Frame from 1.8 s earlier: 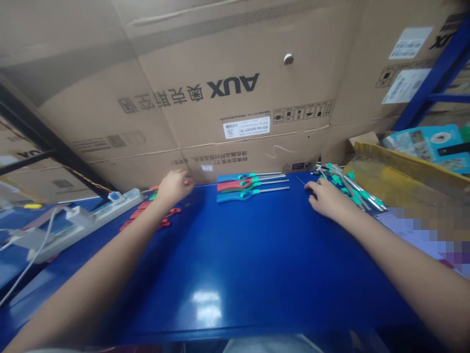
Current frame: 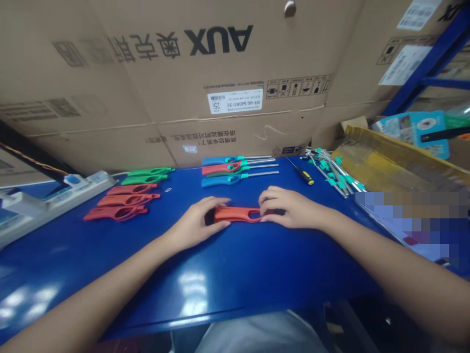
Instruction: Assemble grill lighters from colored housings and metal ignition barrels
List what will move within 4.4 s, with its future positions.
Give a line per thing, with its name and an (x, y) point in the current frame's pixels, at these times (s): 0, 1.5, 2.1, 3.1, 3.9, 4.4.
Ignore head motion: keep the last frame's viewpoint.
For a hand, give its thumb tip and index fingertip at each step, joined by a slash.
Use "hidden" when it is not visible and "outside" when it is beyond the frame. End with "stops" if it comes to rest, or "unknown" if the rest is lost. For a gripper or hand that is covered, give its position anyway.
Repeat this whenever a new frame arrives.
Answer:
red lighter housing half: (235, 216) (236, 217) (232, 208) (229, 206) (225, 213) (224, 209)
red lighter housing half: (235, 212) (232, 201) stops
left hand: (228, 223)/(231, 203) (219, 226)/(233, 216) (214, 221)/(231, 213) (221, 227)/(230, 209) (223, 235)/(230, 215) (222, 229)/(230, 214)
right hand: (262, 220)/(263, 220) (256, 208)/(253, 205) (307, 166)/(306, 165) (315, 171)/(319, 172) (315, 171)/(316, 173) (313, 164)/(309, 164)

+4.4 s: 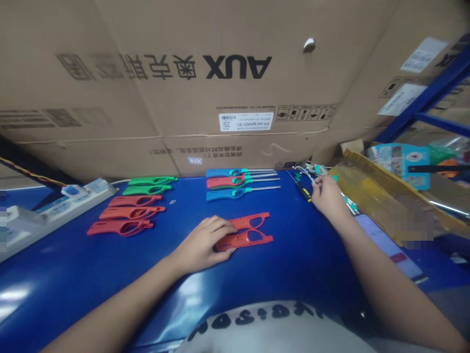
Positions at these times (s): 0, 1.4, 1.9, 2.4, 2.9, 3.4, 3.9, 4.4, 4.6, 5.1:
metal ignition barrel with wires: (317, 184) (271, 220) (272, 226) (270, 232) (272, 232) (272, 233) stops
left hand: (231, 248)/(239, 233) (235, 233)/(242, 219) (235, 232)/(237, 226) (237, 235)/(239, 233) (236, 237)/(240, 233) stops
right hand: (314, 183)/(311, 182) (268, 225)/(263, 221) (267, 230)/(266, 229) (268, 234)/(263, 235) (269, 234)/(265, 235) (268, 236)/(266, 239) (272, 236)/(275, 245) (272, 243)/(272, 255) (275, 240)/(270, 249) (252, 243)/(251, 242)

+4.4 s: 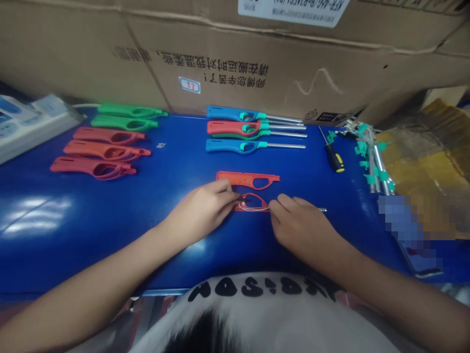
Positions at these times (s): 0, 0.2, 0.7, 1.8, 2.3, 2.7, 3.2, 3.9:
metal ignition barrel with wires: (288, 208) (288, 207) (289, 206) (290, 204) (294, 202) (296, 201) (296, 200) (292, 198)
left hand: (237, 202)/(242, 201) (237, 203)/(242, 201) (238, 204)/(244, 200) (230, 207)/(240, 189) (242, 211)/(249, 201) (243, 209)/(251, 201) (248, 206)/(245, 207) (232, 213)/(250, 200)
right hand: (281, 215)/(277, 227) (285, 212)/(276, 219) (257, 210)/(255, 209) (261, 211)/(260, 211) (263, 200)/(260, 204) (267, 201)/(260, 201) (268, 200)/(261, 205) (265, 216)/(264, 213)

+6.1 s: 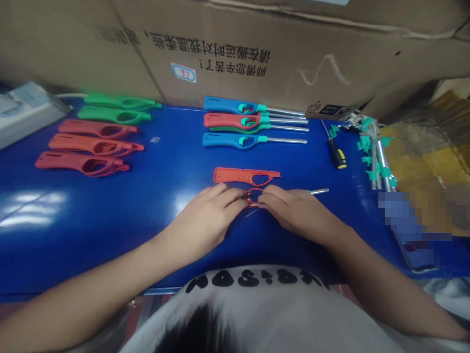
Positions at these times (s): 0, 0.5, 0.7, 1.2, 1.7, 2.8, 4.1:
left hand: (233, 212)/(252, 205) (232, 215)/(251, 208) (233, 216)/(250, 207) (232, 213)/(252, 206) (236, 218)/(247, 209) (235, 215)/(249, 207) (232, 224)/(249, 205)
right hand: (266, 206)/(260, 205) (269, 200)/(265, 205) (267, 202)/(262, 208) (267, 205)/(255, 207) (269, 214)/(258, 212) (272, 209)/(268, 212) (266, 211)/(260, 211)

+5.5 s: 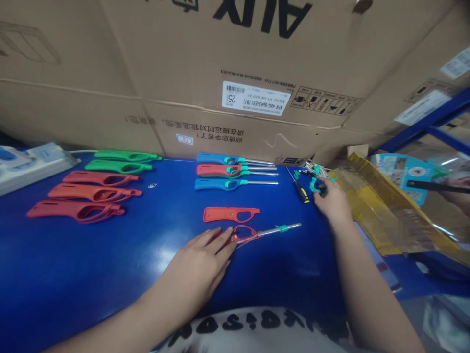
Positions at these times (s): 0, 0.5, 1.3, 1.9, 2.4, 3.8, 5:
red lighter housing half: (236, 235) (236, 237) (231, 239) (232, 238) (230, 237) (228, 240) (229, 244)
green plastic trigger: (314, 185) (304, 185) (274, 207) (256, 223) (243, 234) (238, 238) (237, 242)
left hand: (222, 259)/(237, 243) (226, 251)/(236, 241) (226, 250)/(232, 234) (225, 244)/(231, 237) (225, 244)/(231, 238) (226, 246)/(236, 232) (232, 244)/(239, 244)
right hand: (314, 191)/(313, 180) (304, 180)/(304, 179) (277, 212)/(280, 213) (265, 224)/(263, 226) (253, 234)/(251, 238) (250, 244)/(247, 245) (240, 249)/(244, 243)

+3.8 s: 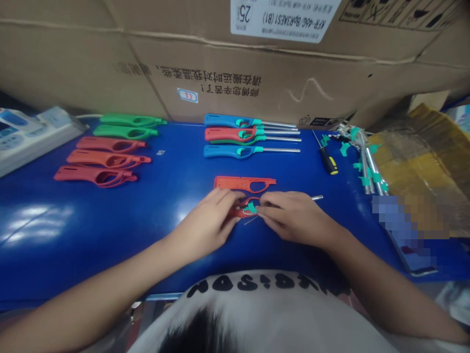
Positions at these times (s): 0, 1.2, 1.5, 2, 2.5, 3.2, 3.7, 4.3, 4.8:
red lighter housing half: (239, 210) (240, 213) (242, 215) (245, 207) stops
left hand: (237, 215)/(248, 202) (243, 214)/(251, 214) (242, 213)/(250, 212) (242, 213)/(249, 198) (237, 215)/(249, 207) (237, 218)/(248, 209) (231, 218)/(248, 210) (228, 220)/(247, 209) (225, 224)/(248, 208)
right hand: (263, 215)/(259, 215) (252, 219)/(256, 213) (256, 222)/(255, 214) (262, 208)/(262, 205) (266, 214)/(263, 215) (263, 212)/(261, 212) (263, 216)/(260, 215) (262, 217)/(260, 216) (260, 211)/(253, 202)

